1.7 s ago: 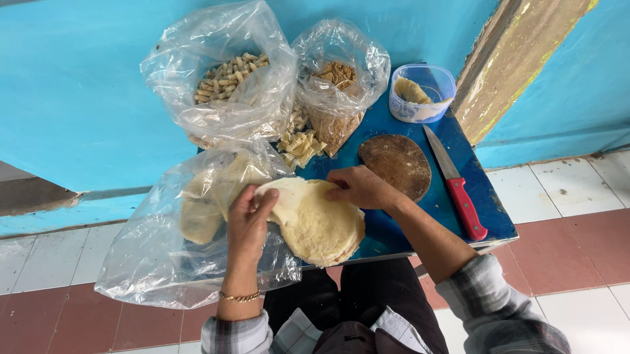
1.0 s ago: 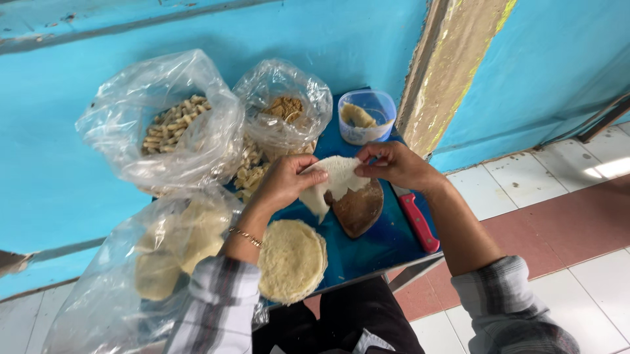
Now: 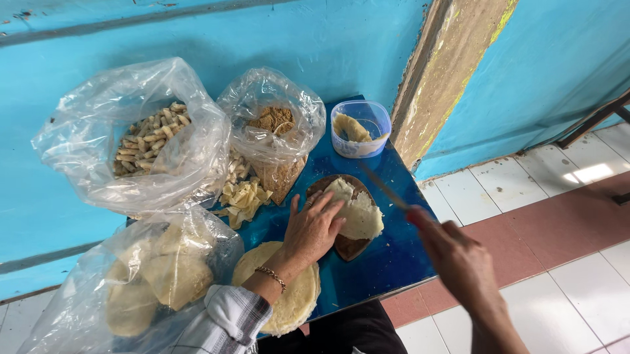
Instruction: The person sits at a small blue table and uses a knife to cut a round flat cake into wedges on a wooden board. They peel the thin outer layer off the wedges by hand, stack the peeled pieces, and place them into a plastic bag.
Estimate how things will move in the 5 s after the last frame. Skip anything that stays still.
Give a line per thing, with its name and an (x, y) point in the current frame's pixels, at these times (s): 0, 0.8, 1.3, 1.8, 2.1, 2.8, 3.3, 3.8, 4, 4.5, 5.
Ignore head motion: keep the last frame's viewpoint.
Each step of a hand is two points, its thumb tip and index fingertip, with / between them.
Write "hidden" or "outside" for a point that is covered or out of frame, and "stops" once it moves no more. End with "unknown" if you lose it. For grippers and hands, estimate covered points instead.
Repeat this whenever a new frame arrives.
red-handled knife: (407, 208) (419, 254) (419, 246) (412, 244) (415, 248) (401, 247) (419, 247) (430, 226) (427, 227) (385, 254) (395, 271)
torn thin wrapper: (357, 211) (355, 214) (349, 210) (349, 207) (326, 199) (326, 199) (337, 205) (365, 201) (359, 204) (349, 221) (354, 222)
left hand: (342, 221)/(342, 203) (345, 229)/(342, 207) (331, 190)/(321, 191) (339, 200)/(335, 192) (349, 226)/(357, 222) (351, 225)/(357, 223) (322, 187)/(307, 179) (361, 183)/(350, 180) (345, 200)/(331, 194) (325, 223)/(310, 203) (338, 220)/(314, 202)
right hand: (424, 234)/(416, 210) (459, 292)/(431, 252) (452, 285)/(430, 244) (442, 284)/(422, 245) (445, 287)/(424, 250) (438, 291)/(411, 252) (447, 282)/(428, 245) (449, 255)/(445, 230) (445, 258)/(442, 233) (411, 289)/(398, 256) (434, 309)/(406, 271)

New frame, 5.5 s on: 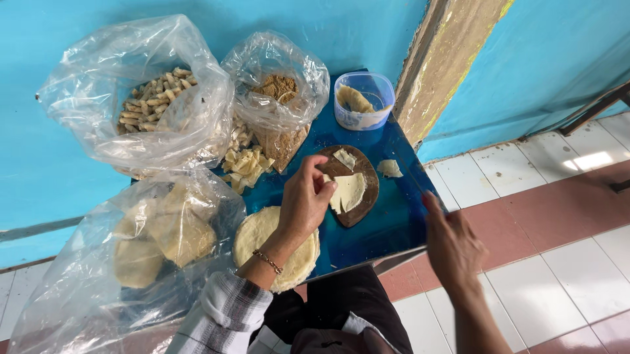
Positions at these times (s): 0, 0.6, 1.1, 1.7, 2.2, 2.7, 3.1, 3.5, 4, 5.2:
red-handled knife: (425, 193) (403, 182) stops
torn thin wrapper: (346, 192) (327, 208) (308, 241) (292, 259) (242, 332) outside (194, 299) (251, 310) outside (139, 238)
clear plastic bag of wrapper wedges: (140, 254) (140, 254) (140, 254) (140, 254) (140, 254) (163, 248) (153, 252) (158, 253) (158, 273) (181, 256)
left hand: (333, 184)/(323, 162) (318, 201)/(320, 192) (288, 222)/(283, 212) (284, 264)/(273, 240) (222, 342)/(205, 325) (131, 317)/(134, 314) (108, 282)/(98, 279) outside outside/(173, 352) outside
right hand: (430, 218)/(429, 196) (345, 209)/(337, 201) (326, 238)/(319, 231) (300, 255)/(300, 239) (264, 331)/(260, 321) (223, 351)/(218, 342) (212, 297)/(203, 290) (257, 301)/(246, 295) (204, 347)/(191, 348) (114, 241)/(103, 225)

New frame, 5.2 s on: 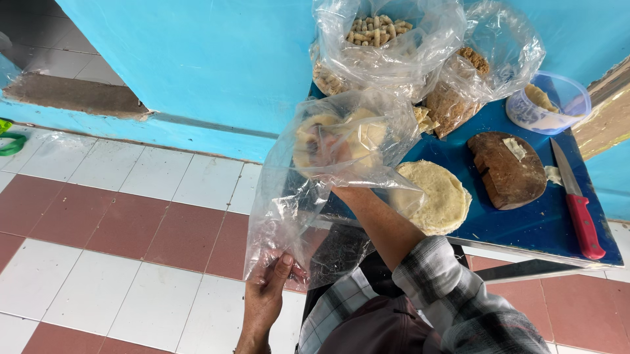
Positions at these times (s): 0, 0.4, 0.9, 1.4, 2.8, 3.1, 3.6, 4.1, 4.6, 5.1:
stack of round thin wrappers: (431, 198) (431, 198) (431, 198) (431, 198) (431, 198) (431, 198) (431, 198) (424, 200) (447, 208) (433, 214)
clear plastic bag of wrapper wedges: (330, 177) (327, 177) (295, 180) stops
small wrapper scrap: (553, 175) (553, 175) (553, 175) (553, 175) (553, 175) (566, 187) (466, 103) hidden hidden hidden
left hand: (288, 258)/(295, 258) (279, 263)/(283, 253) (234, 237)/(238, 225) (431, 241)/(432, 224) (438, 248)/(439, 228) (437, 247)/(436, 229) (431, 246)/(424, 215) (382, 238)/(375, 216) (427, 199)/(420, 187) (395, 204)/(406, 197)
right hand: (297, 140)/(294, 124) (310, 167)/(304, 151) (344, 279)/(345, 237) (510, 190)/(512, 185) (567, 183)/(562, 176) (551, 190)/(551, 191) (463, 122)/(460, 106) (410, 238)/(415, 213) (491, 185)/(469, 187) (462, 196)/(465, 182)

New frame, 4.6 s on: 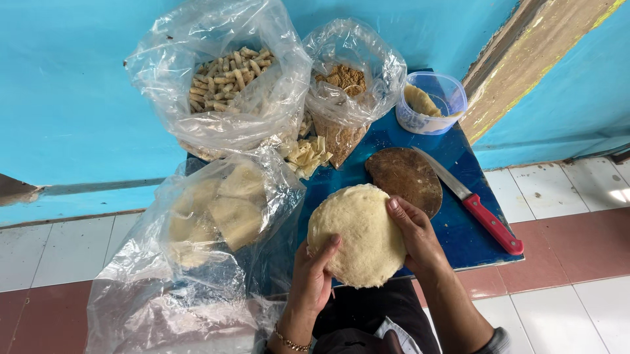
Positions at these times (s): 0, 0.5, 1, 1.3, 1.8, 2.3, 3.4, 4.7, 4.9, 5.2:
stack of round thin wrappers: (358, 236) (348, 245) (351, 241) (352, 242) (360, 244) (362, 243) (338, 246) (341, 256) (344, 247) (341, 246)
round thin wrapper: hidden hidden hidden hidden (365, 242) (369, 240) (363, 247) (404, 190) stops
left hand: (334, 237)/(332, 216) (309, 244)/(322, 229) (328, 259)/(331, 231) (332, 269)/(331, 229) (343, 273)/(330, 225) (348, 269)/(333, 224) (333, 259)/(325, 232) (314, 257)/(309, 235) (323, 250)/(319, 228) (307, 258)/(312, 231)
right hand: (394, 200)/(377, 204) (372, 217)/(372, 200) (340, 270)/(344, 253) (340, 275)/(349, 253) (362, 262)/(365, 255) (362, 259)/(371, 257) (363, 234)/(366, 231) (426, 165)/(432, 155) (372, 249)/(375, 234) (338, 293)/(347, 266)

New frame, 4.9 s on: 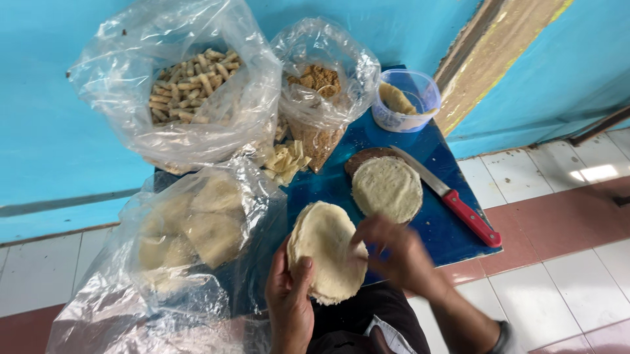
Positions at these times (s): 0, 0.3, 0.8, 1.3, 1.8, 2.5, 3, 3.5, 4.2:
stack of round thin wrappers: (327, 252) (323, 251) (327, 252) (331, 253) (337, 253) (341, 255) (341, 253) (330, 256) (325, 258)
left hand: (305, 257)/(300, 234) (289, 267)/(293, 238) (307, 270)/(307, 241) (315, 271)/(313, 243) (321, 273)/(320, 243) (333, 280)/(323, 247) (334, 279)/(322, 246) (324, 276)/(313, 247) (328, 271)/(322, 250)
right hand: (355, 251)/(357, 237) (324, 300)/(331, 271) (322, 291)/(330, 270) (334, 278)/(333, 273) (336, 287)/(340, 276) (343, 282)/(342, 277) (340, 291)/(347, 271) (351, 266)/(353, 251) (346, 255)/(349, 244)

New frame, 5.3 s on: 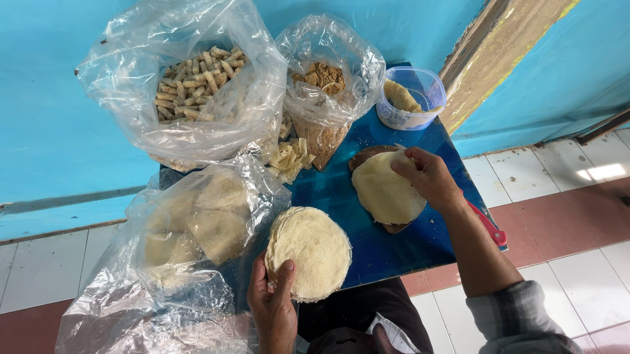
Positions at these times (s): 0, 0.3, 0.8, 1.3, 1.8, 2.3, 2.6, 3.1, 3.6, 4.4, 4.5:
stack of round thin wrappers: (308, 253) (309, 253) (310, 253) (327, 248) (332, 248) (332, 248) (332, 247) (331, 247) (332, 246) (326, 245) (324, 243)
left hand: (286, 262)/(281, 245) (288, 260)/(283, 245) (289, 262)/(282, 245) (309, 259)/(306, 238) (312, 263)/(316, 246) (311, 261)/(316, 247) (309, 260)/(312, 246) (309, 259)/(311, 245) (320, 262)/(312, 242) (325, 274)/(312, 239) (326, 272)/(313, 239)
right hand: (393, 162)/(394, 158) (401, 164)/(405, 160) (402, 173)/(409, 160) (333, 286)/(336, 264) (336, 278)/(336, 269) (339, 281)/(339, 273) (337, 290)/(340, 277) (333, 294)/(338, 276) (344, 277)/(344, 273) (345, 251)/(351, 248) (347, 244)/(353, 238)

